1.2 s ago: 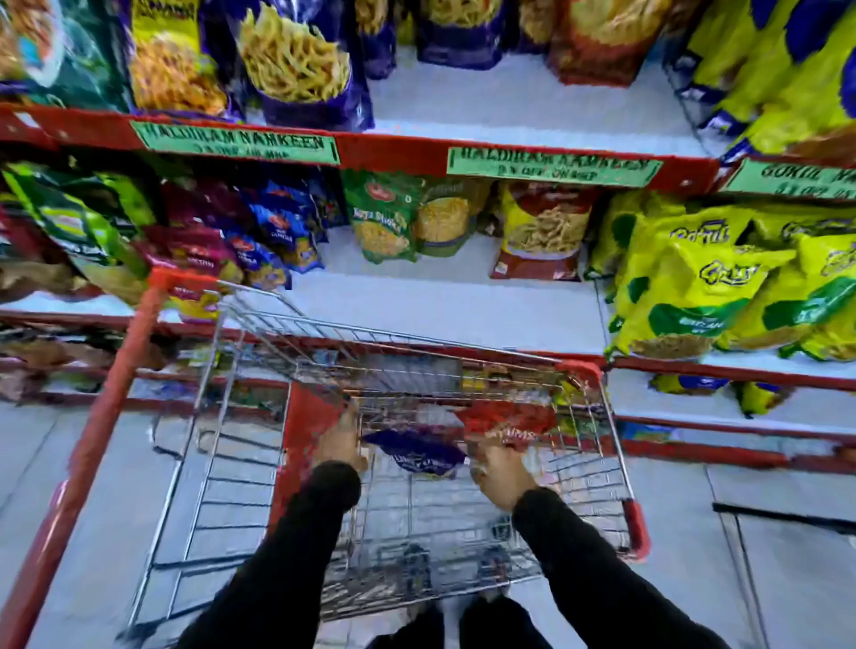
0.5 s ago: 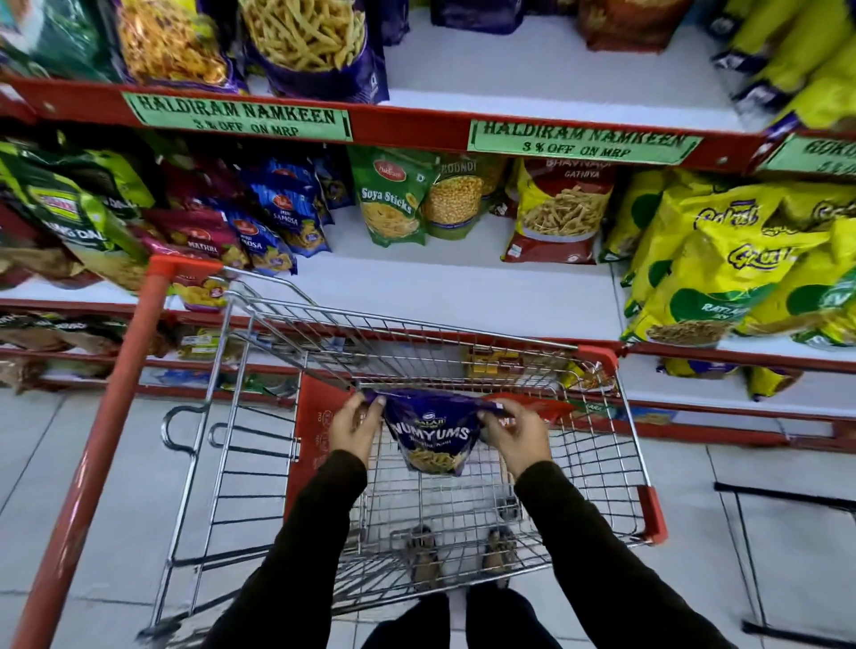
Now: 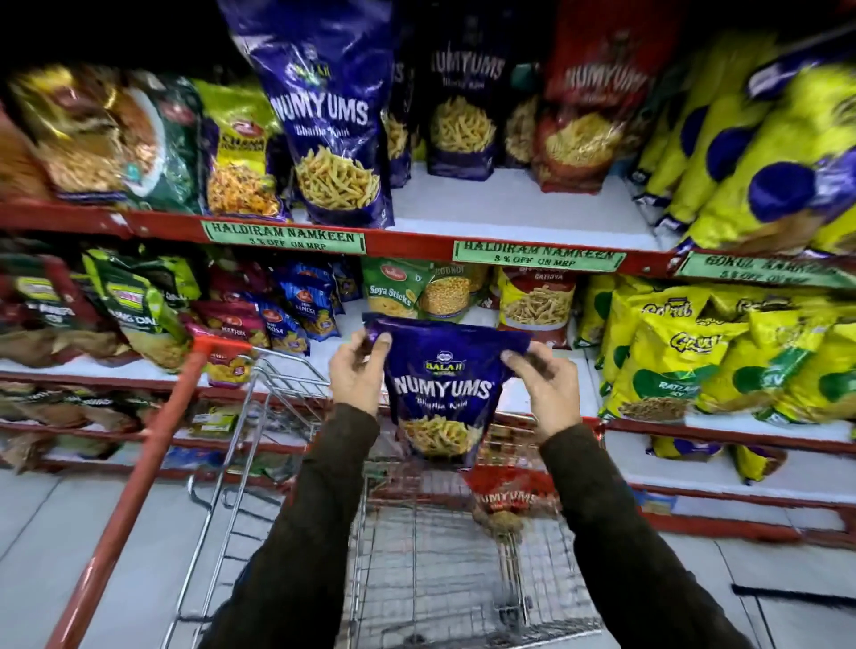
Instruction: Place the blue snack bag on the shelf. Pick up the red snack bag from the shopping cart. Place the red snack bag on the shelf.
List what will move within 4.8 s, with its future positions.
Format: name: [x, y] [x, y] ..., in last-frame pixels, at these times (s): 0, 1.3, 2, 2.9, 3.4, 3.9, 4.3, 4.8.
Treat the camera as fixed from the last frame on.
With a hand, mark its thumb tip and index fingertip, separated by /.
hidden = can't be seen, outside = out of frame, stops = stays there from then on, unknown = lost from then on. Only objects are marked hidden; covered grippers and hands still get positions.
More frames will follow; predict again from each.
blue Numyums snack bag: [441, 391] [482, 110] [475, 120] [464, 127] stops
red Numyums snack bag: [508, 496] [508, 496] [508, 496] [508, 496] [508, 496] [513, 481] [536, 478] [613, 380]
left hand: [384, 339]/[375, 343] [433, 16]/[420, 29] [425, 125]/[434, 136] [426, 202]/[421, 182] [443, 437]/[460, 426] [457, 477]/[455, 479] [471, 466]/[469, 461] [503, 338]/[509, 336]
right hand: [504, 356]/[504, 350] [538, 53]/[547, 52] [521, 138]/[509, 143] [536, 203]/[521, 203] [574, 442]/[559, 431] [557, 492]/[552, 484] [576, 464]/[576, 465] [646, 349]/[645, 347]

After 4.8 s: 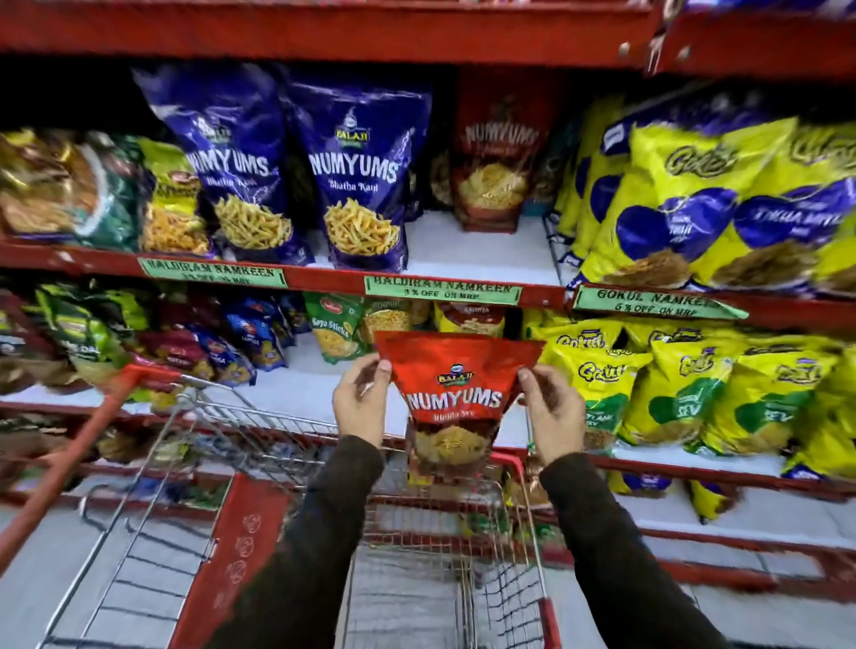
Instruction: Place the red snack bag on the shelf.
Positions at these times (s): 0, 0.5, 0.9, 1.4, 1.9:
red Numyums snack bag: [455, 403] [508, 198] [505, 167] [501, 169] [501, 178]
left hand: [386, 366]/[387, 363] [427, 136]/[426, 131] [446, 114]/[444, 112] [459, 195]/[440, 160] [453, 238]/[461, 205]
right hand: [521, 377]/[520, 375] [595, 145]/[587, 148] [576, 129]/[570, 127] [552, 169]/[558, 165] [533, 208]/[512, 226]

